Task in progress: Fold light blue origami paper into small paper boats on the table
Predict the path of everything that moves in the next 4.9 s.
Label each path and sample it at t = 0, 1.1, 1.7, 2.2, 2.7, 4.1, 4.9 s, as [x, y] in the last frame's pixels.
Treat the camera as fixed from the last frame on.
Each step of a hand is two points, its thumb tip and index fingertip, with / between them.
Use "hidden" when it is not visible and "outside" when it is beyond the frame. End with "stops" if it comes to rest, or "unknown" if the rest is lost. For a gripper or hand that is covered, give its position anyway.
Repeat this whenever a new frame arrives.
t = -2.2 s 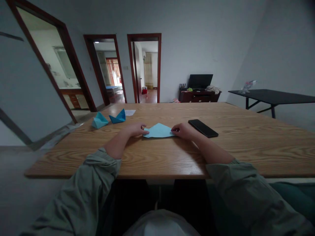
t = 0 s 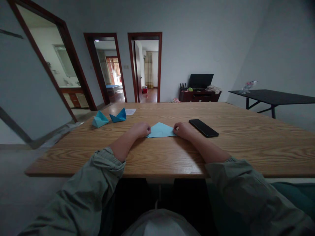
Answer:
left hand: [151, 132]/[150, 133] [164, 141]/[157, 132] [156, 131]/[154, 132] [150, 128]/[150, 124] [151, 132]/[152, 120] [151, 132]/[152, 128] [150, 133]/[153, 132]
right hand: [174, 131]/[174, 131] [163, 141]/[166, 130] [169, 127]/[168, 126] [175, 128]/[175, 128] [175, 132]/[176, 127] [172, 132]/[173, 132] [174, 132]/[171, 131]

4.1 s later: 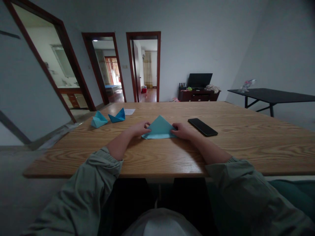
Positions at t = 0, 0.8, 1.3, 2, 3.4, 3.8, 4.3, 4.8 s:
left hand: [151, 132]/[151, 128] [149, 133]/[152, 132] [151, 133]/[153, 130] [150, 133]/[147, 135] [158, 134]/[157, 134] [157, 131]/[157, 127] [153, 131]/[153, 124] [154, 136]/[153, 131]
right hand: [171, 132]/[172, 131] [173, 132]/[171, 130] [171, 133]/[169, 130] [171, 132]/[172, 132] [163, 134]/[165, 136] [164, 132]/[162, 129] [167, 131]/[166, 123] [168, 136]/[168, 133]

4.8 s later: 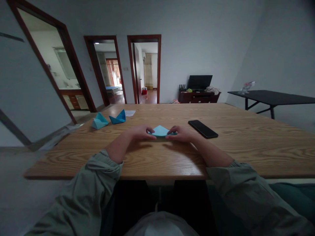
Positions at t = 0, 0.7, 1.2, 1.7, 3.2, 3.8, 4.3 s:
left hand: [154, 138]/[154, 133] [150, 137]/[150, 129] [149, 137]/[149, 132] [145, 137]/[147, 135] [150, 134]/[148, 134] [149, 133]/[151, 122] [148, 135]/[150, 131]
right hand: [168, 137]/[169, 135] [171, 134]/[171, 127] [171, 129]/[172, 131] [175, 129]/[173, 132] [175, 134]/[174, 130] [172, 134]/[171, 125] [174, 137]/[174, 133]

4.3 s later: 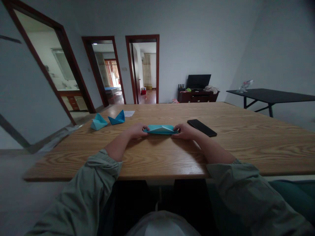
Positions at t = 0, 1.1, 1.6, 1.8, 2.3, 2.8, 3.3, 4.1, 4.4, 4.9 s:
light blue origami paper: [161, 130] [161, 124] [162, 121] [162, 122] [162, 121] [161, 117] stops
left hand: [147, 135]/[150, 131] [148, 129]/[149, 123] [149, 126]/[147, 121] [150, 128]/[147, 123] [149, 127]/[146, 122] [147, 122]/[144, 118] [149, 123]/[147, 121] [151, 126]/[151, 125] stops
right hand: [173, 137]/[173, 132] [172, 130]/[171, 126] [173, 126]/[174, 123] [173, 127]/[174, 122] [173, 126]/[176, 122] [175, 122]/[179, 118] [175, 123]/[178, 120] [176, 122]/[180, 118] [176, 122]/[179, 117] [176, 122]/[175, 121]

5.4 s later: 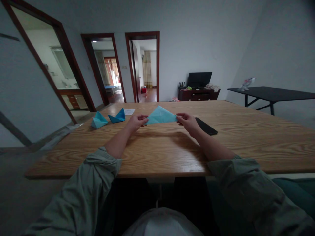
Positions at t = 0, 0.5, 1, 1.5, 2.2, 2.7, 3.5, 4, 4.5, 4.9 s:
light blue origami paper: [160, 116] [157, 122] [152, 114] [157, 112] [161, 123] [163, 122] [162, 123] [165, 120] [162, 120] [160, 132]
left hand: [149, 120]/[148, 117] [149, 120]/[150, 118] [149, 110]/[152, 113] [160, 116]/[161, 119] [162, 121]/[163, 121] [162, 122]/[163, 121] [161, 123]/[161, 120] [161, 123]/[161, 116] [152, 120]/[154, 114] [149, 131]/[155, 128]
right hand: [176, 117]/[176, 115] [173, 122]/[170, 118] [166, 120]/[164, 115] [159, 127]/[157, 114] [160, 125]/[158, 120] [160, 125]/[161, 117] [162, 125]/[160, 118] [165, 122]/[165, 121] [170, 121]/[169, 120] [169, 131]/[161, 125]

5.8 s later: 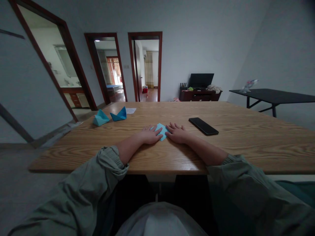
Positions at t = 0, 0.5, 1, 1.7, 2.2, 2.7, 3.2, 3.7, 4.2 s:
light blue origami paper: [162, 132] [159, 132] [160, 132] [160, 133] [161, 132] [161, 133] [161, 133] [160, 130] [167, 116]
left hand: [163, 136]/[162, 129] [158, 137]/[160, 130] [157, 137]/[158, 130] [154, 136]/[154, 133] [154, 129]/[156, 126] [157, 132]/[158, 129] [158, 133]/[158, 126] [158, 129]/[155, 121] [170, 121]/[170, 111]
right hand: [165, 133]/[165, 126] [162, 136]/[160, 130] [163, 140]/[162, 128] [168, 136]/[164, 131] [168, 129]/[169, 132] [168, 132]/[165, 130] [167, 132]/[165, 131] [167, 132]/[163, 128] [170, 120]/[164, 117]

